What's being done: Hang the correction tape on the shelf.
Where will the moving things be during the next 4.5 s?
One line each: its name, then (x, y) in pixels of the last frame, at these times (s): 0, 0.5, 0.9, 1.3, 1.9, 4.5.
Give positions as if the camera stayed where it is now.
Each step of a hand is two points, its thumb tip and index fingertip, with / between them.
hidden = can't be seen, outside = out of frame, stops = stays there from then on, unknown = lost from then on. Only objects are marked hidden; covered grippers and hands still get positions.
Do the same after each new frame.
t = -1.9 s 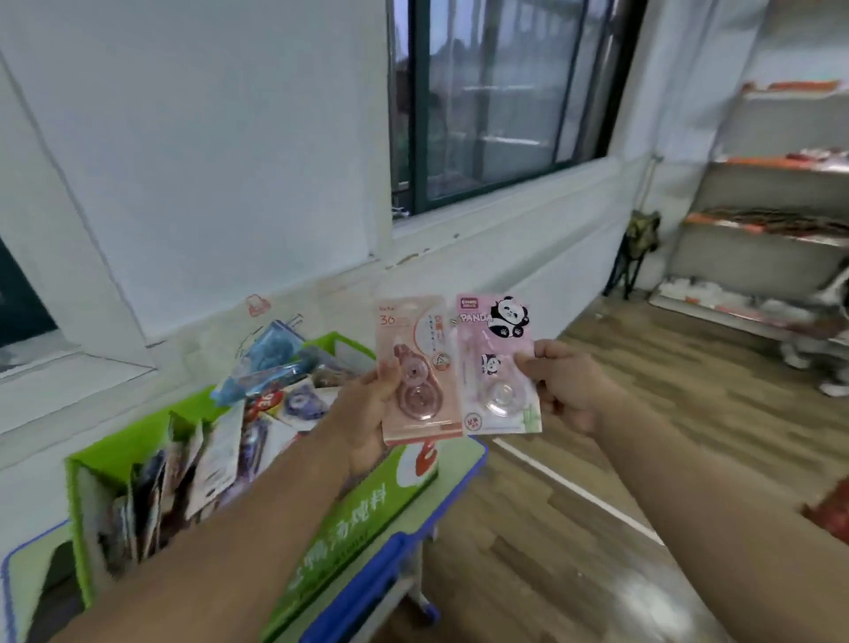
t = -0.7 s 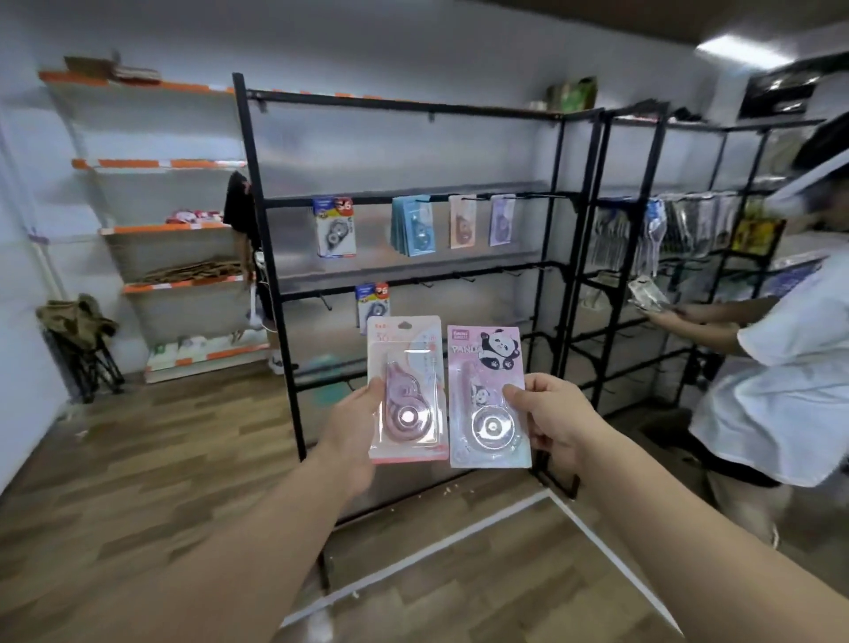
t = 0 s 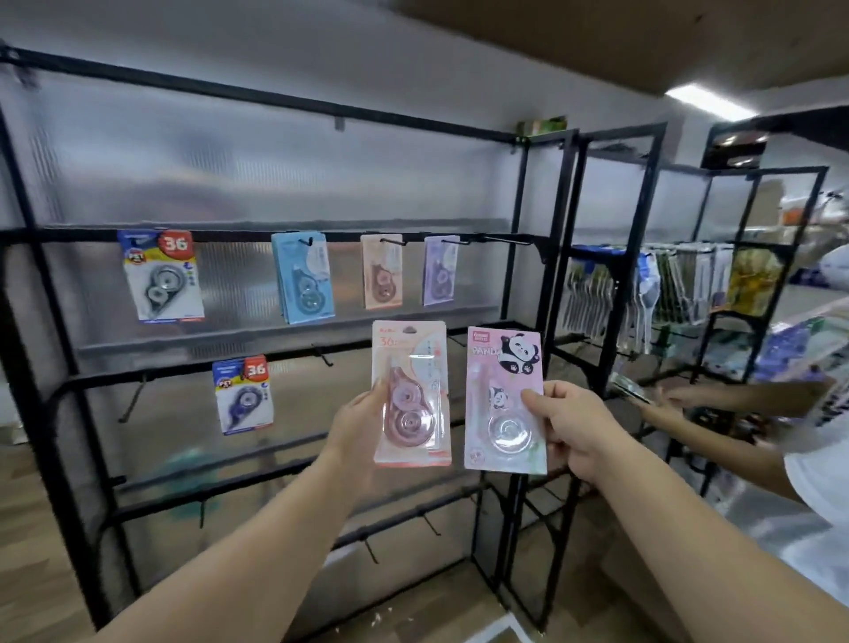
peach correction tape pack: (411, 394) (416, 306) (406, 286) (393, 283) (385, 271) (385, 271)
pink panda correction tape pack: (505, 400) (497, 308) (476, 281) (452, 273) (478, 290) (452, 341)
left hand: (391, 375)/(411, 390) (405, 291)/(417, 299) (393, 273)/(404, 283) (381, 266)/(393, 283) (449, 295)/(471, 312) (405, 383)/(405, 391)
right hand: (519, 394)/(522, 399) (497, 314)/(500, 315) (481, 288)/(478, 289) (457, 280)/(457, 281) (479, 299)/(480, 300) (435, 401)/(441, 402)

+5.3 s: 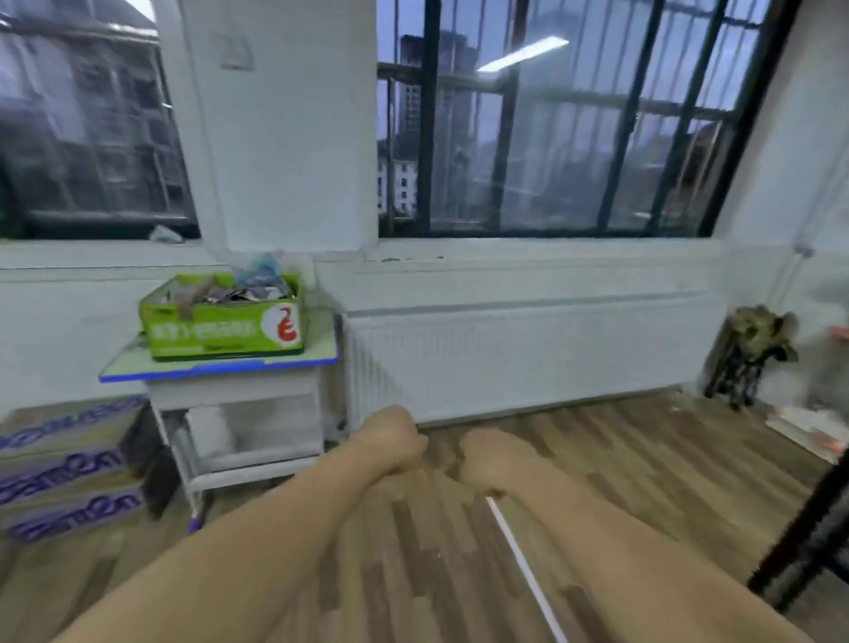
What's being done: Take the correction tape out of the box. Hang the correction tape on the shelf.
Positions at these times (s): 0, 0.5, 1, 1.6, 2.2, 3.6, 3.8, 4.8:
peach correction tape pack: hidden hidden hidden hidden hidden (312, 344) (326, 417) hidden
peach correction tape pack: hidden hidden hidden hidden hidden (287, 349) (298, 443) hidden
left hand: (422, 435)/(412, 441) (225, 330)/(222, 341) (174, 292)/(172, 301) (177, 294)/(171, 293) (171, 284)/(172, 288) (322, 305)/(311, 309) (368, 364)/(351, 366) unknown
right hand: (461, 470)/(468, 477) (261, 336)/(281, 338) (205, 300)/(222, 301) (226, 288)/(222, 285) (224, 282)/(218, 287) (318, 341)/(309, 351) (326, 424)/(329, 414) unknown

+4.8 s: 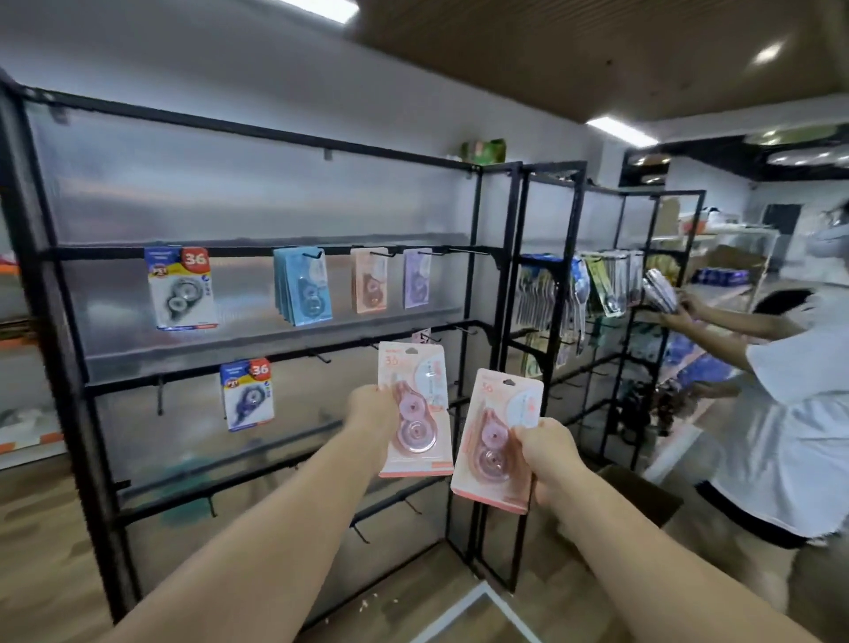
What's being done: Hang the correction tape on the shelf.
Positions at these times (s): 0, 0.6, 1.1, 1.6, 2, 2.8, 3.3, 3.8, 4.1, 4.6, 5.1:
peach correction tape pack: (497, 440) (506, 365) (471, 359) (455, 361) (443, 366) (434, 365) (442, 364) (427, 320) (403, 281) (396, 289) (376, 280)
peach correction tape pack: hidden (453, 367) (429, 341) (420, 353) (418, 357) (416, 368) (407, 369) (385, 366) (376, 359) (362, 362) (369, 351)
right hand: (512, 432)/(504, 427) (506, 354)/(504, 353) (468, 348)/(467, 351) (456, 353)/(452, 353) (444, 358)/(442, 357) (438, 355)/(434, 358) (446, 357)/(440, 358) (431, 313)/(429, 315) (406, 268)/(406, 276) (402, 276)/(405, 285) (382, 273)/(393, 292)

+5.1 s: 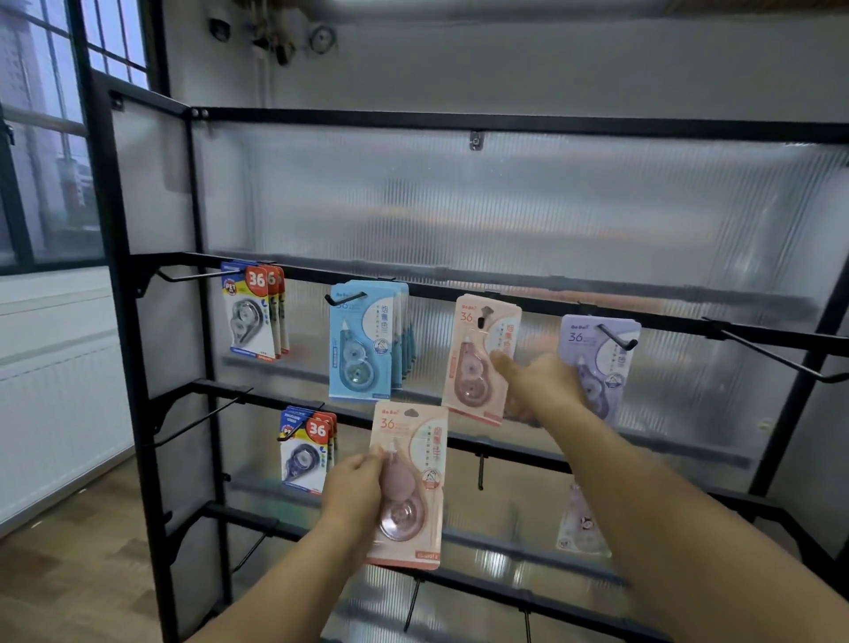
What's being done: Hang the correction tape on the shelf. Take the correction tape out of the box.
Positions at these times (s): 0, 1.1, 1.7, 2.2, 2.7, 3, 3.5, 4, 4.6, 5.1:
peach correction tape pack: (405, 485) (476, 378) (487, 361) stops
left hand: (381, 452)/(401, 467) (435, 374)/(434, 378) (347, 489)/(356, 496) outside unknown
right hand: (496, 348)/(512, 390) (507, 329)/(507, 357) (389, 500)/(404, 509) outside unknown

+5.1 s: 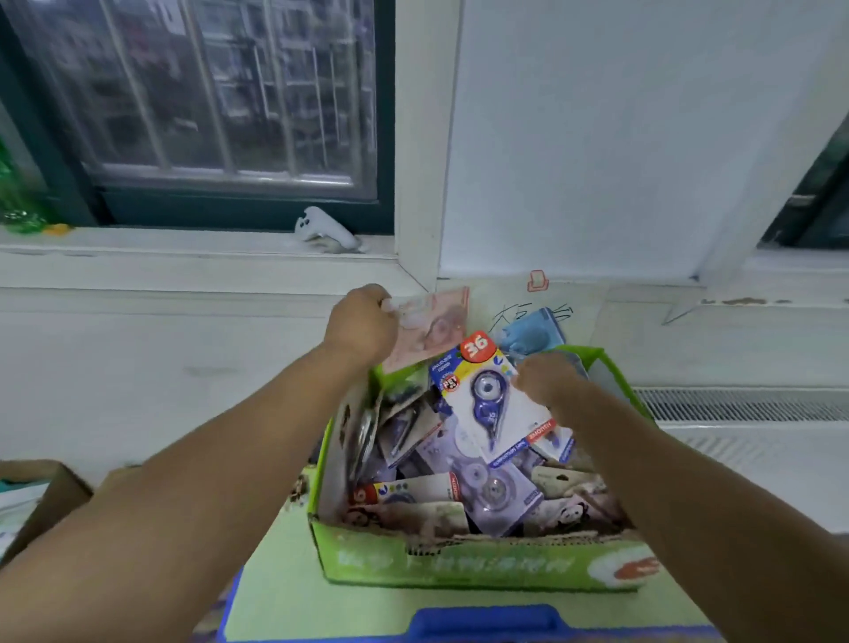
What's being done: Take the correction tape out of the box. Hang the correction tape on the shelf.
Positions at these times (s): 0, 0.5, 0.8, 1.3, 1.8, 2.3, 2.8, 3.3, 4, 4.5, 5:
peach correction tape pack: (424, 327) (469, 448) (451, 394) (489, 337) (724, 414) hidden hidden hidden hidden hidden hidden
blue and white 36 correction tape pack: (492, 400) (502, 384) (471, 350) (540, 294) outside hidden hidden hidden hidden hidden hidden
left hand: (383, 306)/(389, 315) (463, 369)/(460, 371) (432, 301)/(426, 308) (502, 343)/(487, 347) (734, 417)/(714, 409) unknown
right hand: (527, 361)/(520, 364) (542, 362)/(506, 350) (478, 344)/(469, 360) (533, 322)/(525, 316) outside unknown

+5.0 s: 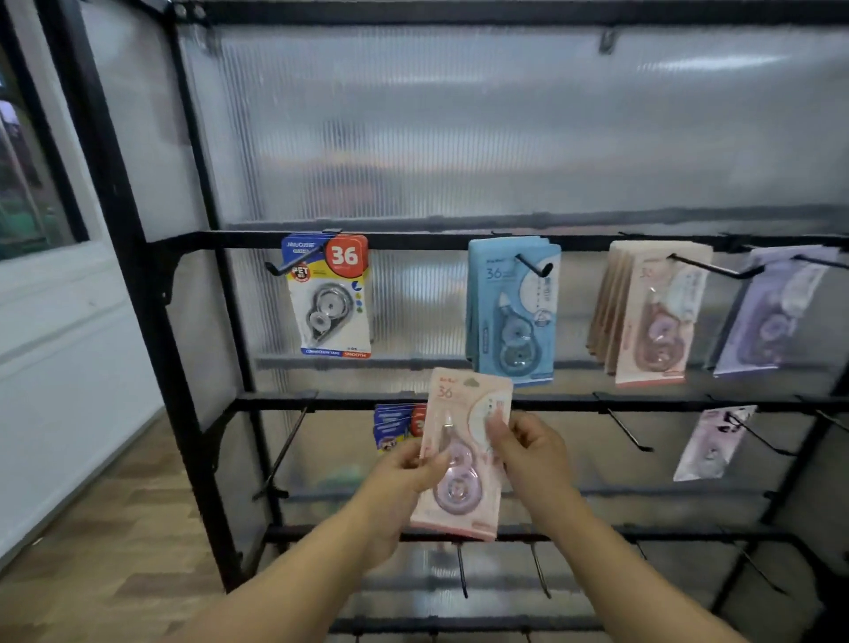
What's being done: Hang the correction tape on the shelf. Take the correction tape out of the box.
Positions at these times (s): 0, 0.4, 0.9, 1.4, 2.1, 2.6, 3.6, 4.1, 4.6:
peach correction tape pack: (462, 453) (682, 417) (761, 359) (719, 341) (682, 322) hidden hidden hidden hidden
left hand: (451, 460)/(457, 449) (645, 414)/(653, 426) (701, 351)/(720, 369) (671, 349)/(685, 359) (459, 446)/(467, 454) unknown
right hand: (487, 414)/(482, 435) (700, 382)/(700, 407) (773, 320)/(755, 345) (726, 292)/(723, 332) (460, 436)/(492, 484) unknown

